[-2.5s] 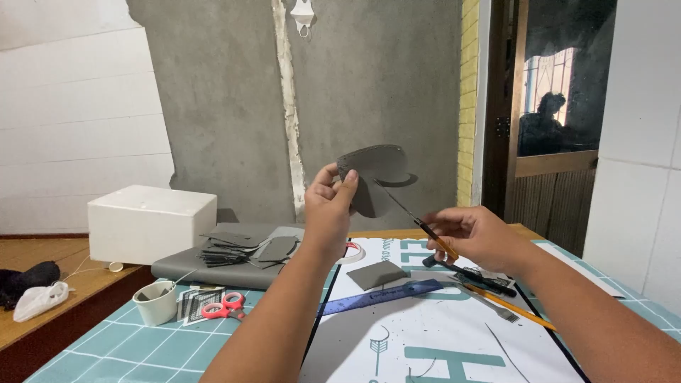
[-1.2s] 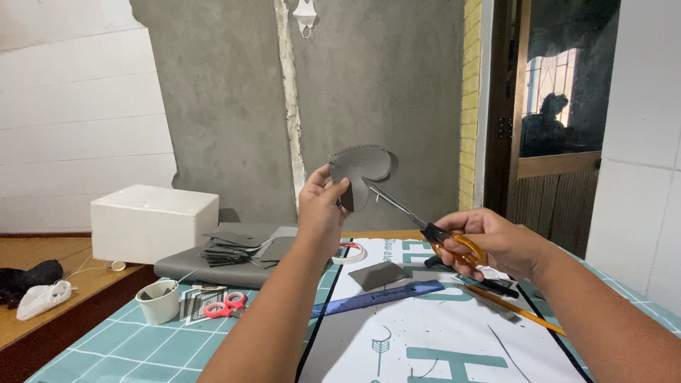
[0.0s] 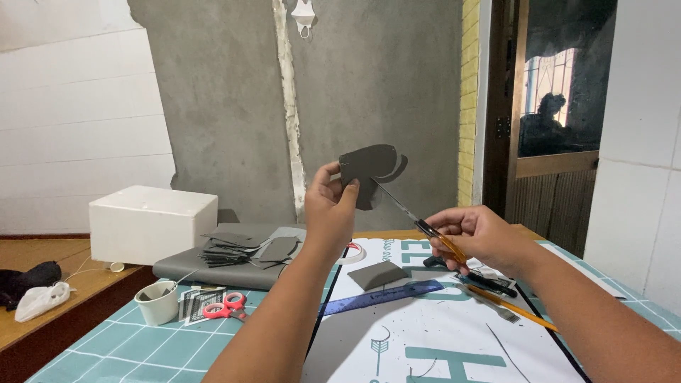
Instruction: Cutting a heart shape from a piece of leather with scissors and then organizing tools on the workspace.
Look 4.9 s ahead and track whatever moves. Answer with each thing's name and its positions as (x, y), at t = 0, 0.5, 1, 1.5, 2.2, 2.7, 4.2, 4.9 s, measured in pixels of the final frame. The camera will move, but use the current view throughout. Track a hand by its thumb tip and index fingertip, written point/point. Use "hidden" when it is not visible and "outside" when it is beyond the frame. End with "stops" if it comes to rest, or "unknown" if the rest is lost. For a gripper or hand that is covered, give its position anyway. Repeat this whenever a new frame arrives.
gray leather heart: (367, 170) (364, 168) (359, 199) (358, 175) (369, 166) (368, 166) (365, 173) (368, 175)
orange-handled scissors: (428, 229) (425, 227) (436, 198) (420, 219) (425, 228) stops
left hand: (357, 181)/(354, 164) (357, 182)/(353, 165) (365, 191)/(351, 186) (358, 180)/(356, 171) (359, 180)/(358, 170) (358, 178)/(355, 162) stops
right hand: (434, 245)/(421, 232) (431, 244)/(422, 220) (448, 214)/(446, 192) (435, 238)/(425, 209) (432, 248)/(420, 228) (431, 245)/(421, 226) (437, 247)/(426, 235) (434, 249)/(422, 236)

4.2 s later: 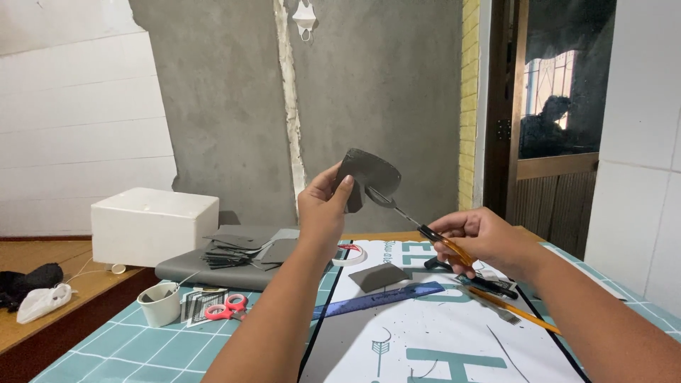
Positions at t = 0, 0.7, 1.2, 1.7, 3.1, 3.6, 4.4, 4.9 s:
right hand: (437, 249)/(426, 237) (433, 251)/(422, 238) (434, 249)/(422, 236) (431, 249)/(418, 238) (434, 249)/(422, 233) (433, 248)/(420, 232) (435, 252)/(423, 235) (448, 258)/(445, 234)

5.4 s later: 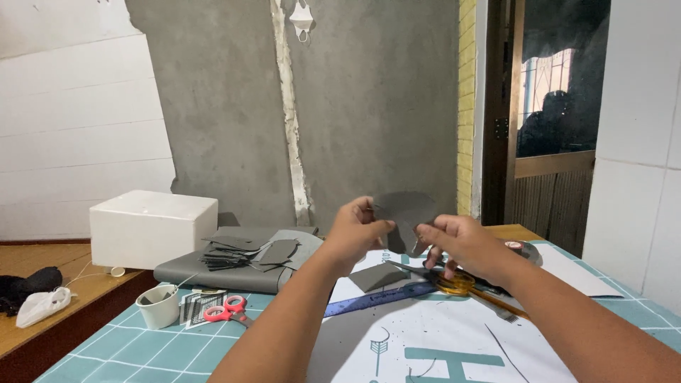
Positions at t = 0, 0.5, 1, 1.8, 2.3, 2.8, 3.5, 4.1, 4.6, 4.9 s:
gray leather heart: (404, 216) (403, 226) (317, 183) (391, 198) (410, 208) (434, 200) (430, 199) (386, 202) (412, 225) (412, 229)
curved gray leather scrap: hidden (422, 264) (444, 221) (430, 241) hidden hidden hidden hidden hidden hidden
left hand: (399, 225)/(394, 210) (406, 218)/(407, 224) (300, 181)/(306, 185) (397, 216)/(389, 200) (416, 240)/(407, 220) (412, 256)/(411, 231) (416, 257)/(420, 245) (382, 213)/(398, 217) (394, 230)/(396, 222) (393, 234)/(396, 222)
right hand: (418, 227)/(419, 246) (419, 239)/(422, 247) (457, 213)/(451, 218) (435, 238)/(434, 244) (433, 215)/(434, 228) (457, 204)/(457, 215) (459, 198)/(454, 211) (425, 216)/(434, 204) (436, 213)/(434, 205) (440, 208)/(431, 209)

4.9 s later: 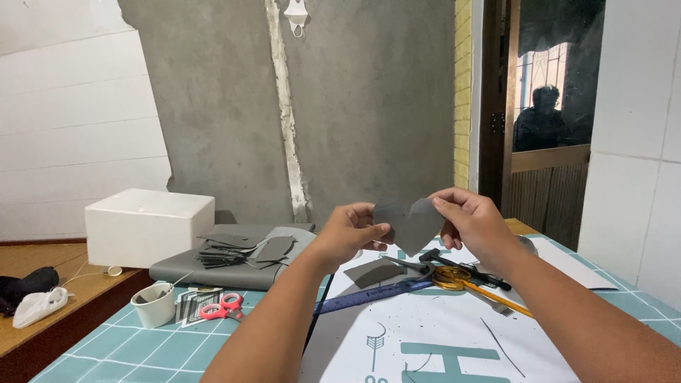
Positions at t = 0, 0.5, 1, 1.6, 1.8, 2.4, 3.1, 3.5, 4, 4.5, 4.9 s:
gray leather heart: (410, 224) (409, 223) (394, 224) (397, 228) (396, 228) (399, 236) (410, 252) (418, 238) (432, 235) (436, 253) (412, 208)
left hand: (391, 229)/(393, 217) (391, 232)/(393, 219) (374, 229)/(379, 222) (377, 235)/(380, 223) (377, 236)/(381, 223) (380, 241)/(386, 231) (387, 260)/(392, 241) (377, 266)/(378, 232) (386, 266)/(390, 245) (394, 240)/(400, 247) (394, 224)/(392, 225)
right hand: (437, 202)/(429, 204) (435, 217)/(427, 210) (390, 349)/(430, 366) (385, 290)/(385, 291) (394, 275)/(386, 271) (425, 233)/(424, 221) (435, 242)/(429, 235) (445, 233)/(440, 231) (449, 221)/(453, 217) (443, 231)/(449, 227) (449, 212)/(433, 193)

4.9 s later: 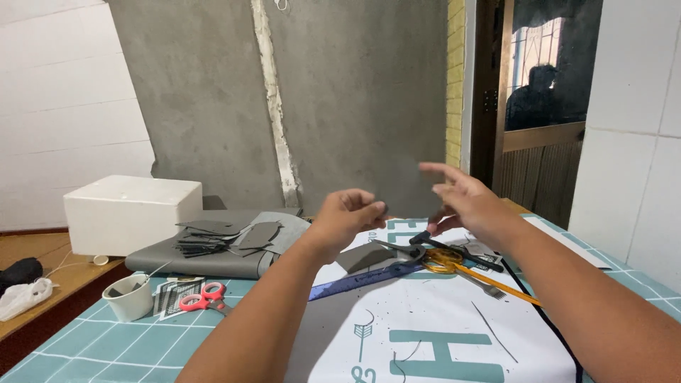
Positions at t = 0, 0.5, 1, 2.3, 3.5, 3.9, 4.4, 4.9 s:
gray leather heart: (402, 189) (369, 167) (406, 180) (395, 187) hidden hidden hidden hidden
orange-handled scissors: (420, 253) (420, 253) (420, 253) (420, 253) (420, 253) (428, 249) (432, 244) (432, 244)
left hand: (384, 206)/(382, 208) (374, 195)/(374, 189) (400, 222)/(401, 210) (368, 195)/(366, 182) (360, 261)/(365, 246) (358, 265)/(367, 246) (358, 256)/(367, 246) (372, 283)/(380, 273)
right hand: (440, 193)/(424, 173) (425, 195)/(416, 184) (412, 214)/(407, 197) (422, 199)/(415, 209) (429, 222)/(441, 222) (443, 254)/(448, 246) (447, 233)/(454, 232) (503, 295)/(523, 279)

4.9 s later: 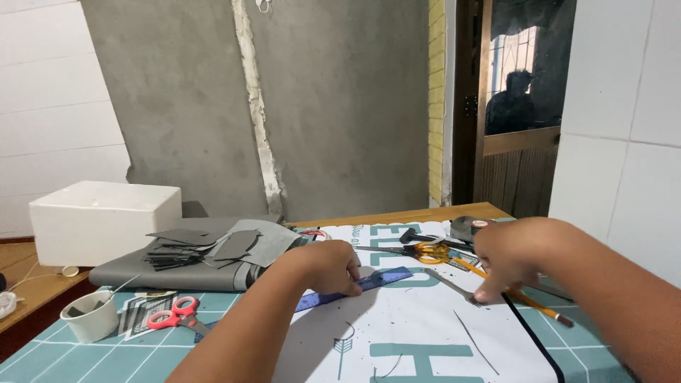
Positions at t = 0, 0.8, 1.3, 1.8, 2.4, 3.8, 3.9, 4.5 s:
orange-handled scissors: (412, 251) (412, 251) (412, 251) (412, 251) (412, 251) (396, 250) (390, 243) (348, 231)
blue plastic ruler: (335, 293) (324, 275) (323, 282) (314, 265) (307, 256) (272, 286) (272, 286) hidden
yellow pencil: (516, 295) (502, 286) (492, 284) (500, 299) (496, 284) (491, 280) stops
small black hammer: (436, 240) (436, 240) (436, 240) (436, 240) (436, 240) (440, 242) (426, 238) (409, 204)
left hand: (352, 291)/(360, 280) (349, 265)/(360, 250) (355, 282)/(347, 279) (345, 254)/(337, 248) (319, 248)/(318, 238) (363, 255)/(371, 247) (356, 252)/(364, 242) (320, 241)/(325, 240)
right hand: (481, 299)/(499, 283) (488, 284)/(496, 285) (484, 284)/(495, 287) (485, 285)/(484, 281) (491, 276)/(490, 284) (439, 232)/(444, 234) (441, 243)/(445, 240) (420, 215)/(425, 216)

